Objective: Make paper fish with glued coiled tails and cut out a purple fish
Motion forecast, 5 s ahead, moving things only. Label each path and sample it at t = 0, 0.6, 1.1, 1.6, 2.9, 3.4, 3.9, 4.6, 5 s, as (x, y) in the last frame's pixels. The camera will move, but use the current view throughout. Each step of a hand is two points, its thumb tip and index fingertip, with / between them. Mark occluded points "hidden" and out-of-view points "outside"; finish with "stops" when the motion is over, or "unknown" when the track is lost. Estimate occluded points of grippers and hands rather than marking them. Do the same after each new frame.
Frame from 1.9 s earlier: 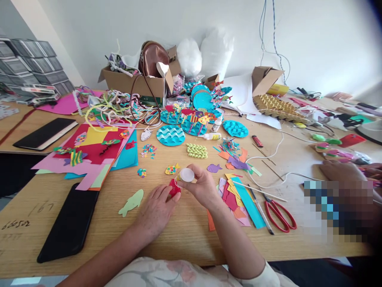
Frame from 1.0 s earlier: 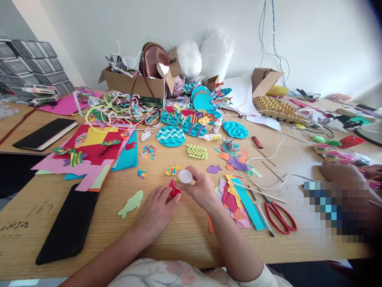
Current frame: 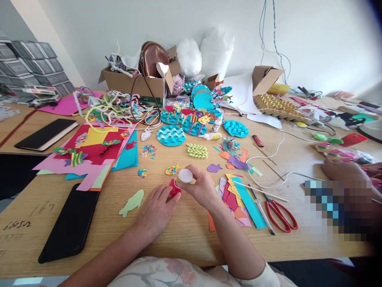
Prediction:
glue bottle with yellow label: (184, 177) (184, 179) (182, 178) (183, 179) (182, 178) (197, 172) (227, 167) (220, 159) (215, 159)
right hand: (178, 184)/(182, 181) (177, 184)/(181, 182) (177, 184)/(181, 181) (175, 185)/(180, 182) (177, 184)/(180, 181) (195, 173)/(198, 168) (231, 161)/(232, 161) (220, 153)/(226, 156) (218, 154)/(221, 157)

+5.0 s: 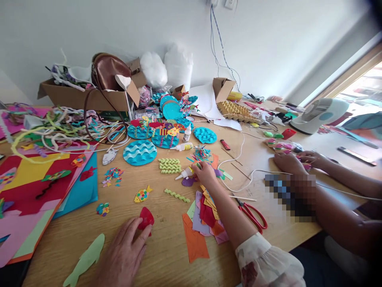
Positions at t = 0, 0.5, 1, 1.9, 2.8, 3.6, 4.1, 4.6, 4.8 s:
light green coiled paper strip: (177, 195) (177, 195) (170, 194) (156, 216) (155, 217) (154, 218) hidden hidden hidden
left hand: (139, 240)/(151, 226) (140, 240)/(150, 227) (141, 238)/(151, 227) (134, 234)/(151, 219) (141, 232)/(152, 219) (142, 231)/(152, 219) stops
right hand: (191, 165)/(194, 168) (208, 183)/(208, 188) (176, 197)/(174, 196) (162, 213)/(160, 216) (160, 214)/(159, 217) (161, 215)/(159, 219) (155, 220)/(151, 219) (156, 224)/(153, 222) (156, 225)/(153, 222)

